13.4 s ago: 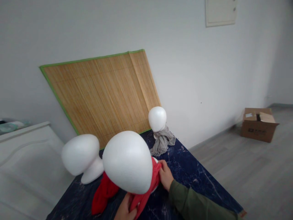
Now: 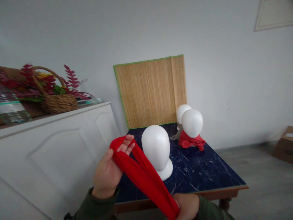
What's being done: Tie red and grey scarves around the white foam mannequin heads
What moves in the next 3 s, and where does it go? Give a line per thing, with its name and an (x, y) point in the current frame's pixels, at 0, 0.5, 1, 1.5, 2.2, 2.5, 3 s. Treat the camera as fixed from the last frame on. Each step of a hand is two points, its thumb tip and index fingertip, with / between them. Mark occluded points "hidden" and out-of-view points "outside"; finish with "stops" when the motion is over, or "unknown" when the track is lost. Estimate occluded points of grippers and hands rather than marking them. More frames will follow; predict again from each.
white foam mannequin head: (157, 150) (157, 150) (157, 150) (157, 150) (157, 150) (156, 152) (196, 146)
bright red scarf: (144, 176) (173, 111) (171, 155) (160, 182) (161, 180) (159, 180) (200, 173)
left hand: (112, 147)/(124, 139) (89, 109)/(92, 108) (119, 155)/(123, 149) (161, 190)/(163, 181) (149, 178)/(146, 172) (146, 171)/(145, 168) (192, 161)/(191, 156)
right hand: outside (191, 118)/(187, 118) (174, 154)/(173, 149) (171, 173)/(170, 173) (178, 172)/(173, 164) (172, 162)/(168, 158) (209, 155)/(205, 154)

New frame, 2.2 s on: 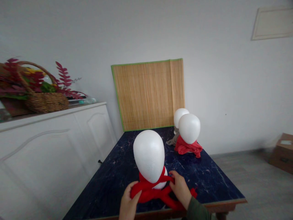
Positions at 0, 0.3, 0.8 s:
white foam mannequin head: (149, 157) (149, 159) (192, 153)
bright red scarf: (153, 191) (151, 190) (196, 184)
left hand: (140, 189)/(137, 182) (138, 180)/(136, 176) (188, 170)/(187, 164)
right hand: (172, 182)/(167, 172) (166, 170)/(162, 165) (206, 164)/(201, 162)

